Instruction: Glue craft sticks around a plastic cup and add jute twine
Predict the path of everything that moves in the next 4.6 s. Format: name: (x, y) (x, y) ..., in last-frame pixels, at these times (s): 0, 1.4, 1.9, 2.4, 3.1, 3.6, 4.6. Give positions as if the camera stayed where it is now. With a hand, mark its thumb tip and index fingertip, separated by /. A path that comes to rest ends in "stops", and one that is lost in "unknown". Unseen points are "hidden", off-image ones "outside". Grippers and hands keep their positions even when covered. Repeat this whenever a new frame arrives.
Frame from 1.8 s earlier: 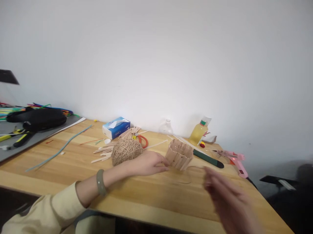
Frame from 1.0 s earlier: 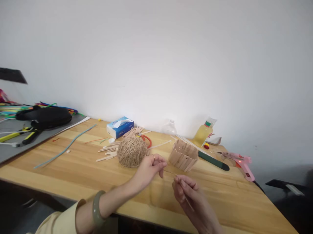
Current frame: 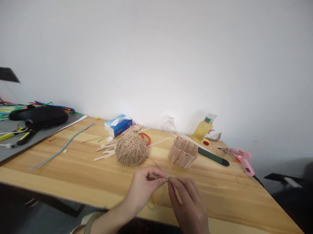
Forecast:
jute twine strand: (167, 179) (180, 182) (168, 178) (168, 173) (166, 174) (165, 177) (166, 187)
left hand: (169, 179)/(165, 177) (173, 187)/(172, 181) (173, 176)/(169, 176) (171, 174)/(168, 175) (168, 174)/(164, 170) (167, 178)/(164, 179) (164, 192)/(160, 189)
right hand: (172, 184)/(167, 180) (190, 172)/(188, 177) (186, 169)/(182, 184) (171, 173)/(166, 172) (173, 172)/(168, 171) (169, 172)/(166, 179) (180, 169)/(179, 168)

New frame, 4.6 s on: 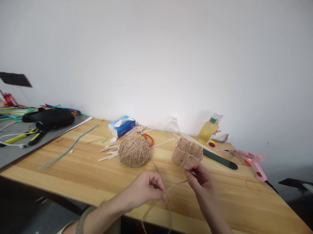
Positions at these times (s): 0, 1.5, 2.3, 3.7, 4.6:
jute twine strand: (169, 190) (170, 182) (175, 189) (170, 192) (171, 187)
left hand: (167, 196)/(163, 193) (169, 181)/(168, 180) (172, 203)/(166, 202) (162, 185)/(169, 190) (167, 187)/(173, 190)
right hand: (184, 172)/(182, 172) (176, 183)/(171, 186) (175, 195)/(174, 201) (173, 191)/(173, 199) (174, 187)/(172, 197)

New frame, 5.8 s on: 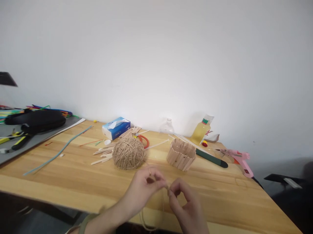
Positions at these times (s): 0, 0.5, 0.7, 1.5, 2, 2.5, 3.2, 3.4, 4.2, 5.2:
jute twine strand: (167, 189) (170, 193) (167, 195) (164, 186) (162, 177) (163, 178) (164, 182) (165, 183) (173, 181) (169, 181)
left hand: (164, 179)/(161, 178) (167, 191)/(169, 194) (164, 188)/(167, 195) (167, 189)/(169, 192) (164, 178)/(161, 177) (162, 179)/(159, 178) (164, 184)/(161, 183) (167, 182)/(160, 184) (173, 182)/(171, 182) (164, 182)/(166, 171)
right hand: (171, 190)/(172, 200) (174, 193)/(173, 200) (168, 194)/(165, 183) (168, 197)/(161, 181) (168, 183)/(164, 177) (167, 184)/(162, 177) (167, 183)/(164, 187) (169, 184)/(168, 190) (179, 173)/(176, 177) (168, 180)/(168, 187)

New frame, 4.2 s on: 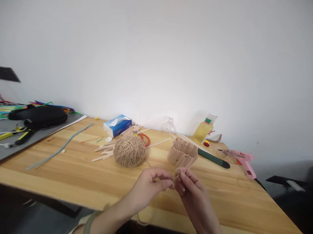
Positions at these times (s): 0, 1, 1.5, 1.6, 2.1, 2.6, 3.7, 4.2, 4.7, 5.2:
jute twine strand: (175, 181) (171, 180) (173, 182) (173, 180) (171, 178) (172, 179) (169, 179) (169, 181) (168, 182) (166, 183)
left hand: (175, 181)/(173, 181) (166, 181)/(168, 170) (163, 184)/(168, 178) (165, 185)/(169, 180) (173, 180)/(175, 176) (170, 177)/(175, 179) (165, 183)/(166, 184) (169, 183)/(166, 182) (167, 181)/(164, 181) (169, 182)/(162, 179)
right hand: (181, 172)/(178, 176) (170, 179)/(169, 186) (182, 174)/(179, 181) (180, 175)/(179, 180) (173, 180)/(170, 183) (174, 181)/(170, 178) (172, 178)/(171, 186) (171, 178)/(171, 189) (171, 180)/(170, 189) (170, 182)/(169, 191)

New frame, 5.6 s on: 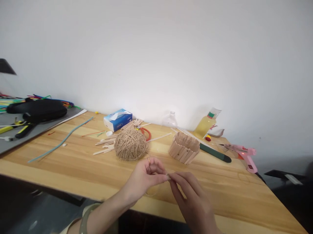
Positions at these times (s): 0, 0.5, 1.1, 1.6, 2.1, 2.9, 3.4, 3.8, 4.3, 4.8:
jute twine strand: (168, 177) (174, 180) (178, 178) (175, 177) (173, 171) (168, 171) (169, 173) (166, 172) (165, 175) (165, 178)
left hand: (172, 177)/(163, 172) (171, 188)/(168, 180) (178, 182)/(178, 173) (175, 176)/(178, 176) (173, 172)/(171, 173) (166, 168)/(165, 170) (171, 179)/(170, 177) (167, 172)/(166, 171) (165, 175)/(165, 160) (168, 177)/(164, 165)
right hand: (174, 180)/(168, 177) (182, 177)/(182, 182) (180, 175)/(183, 180) (178, 175)/(175, 178) (176, 168)/(176, 173) (174, 170)/(169, 170) (175, 170)/(173, 171) (169, 175)/(168, 184) (173, 177)/(166, 177) (170, 180)/(163, 178)

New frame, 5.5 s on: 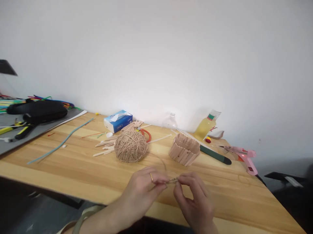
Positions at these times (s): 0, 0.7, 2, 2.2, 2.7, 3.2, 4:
jute twine strand: (173, 181) (177, 183) (180, 188) (176, 186) (174, 188) (172, 190) (168, 159)
left hand: (166, 183)/(171, 183) (173, 191)/(174, 191) (181, 206)/(176, 198) (176, 200)/(169, 193) (175, 195)/(170, 187) (175, 194)/(168, 183) (155, 167)/(155, 162)
right hand: (182, 180)/(178, 184) (187, 173)/(186, 174) (180, 168)/(182, 170) (184, 174)/(182, 172) (183, 185)/(176, 187) (176, 188)/(178, 195) (187, 150)/(193, 155)

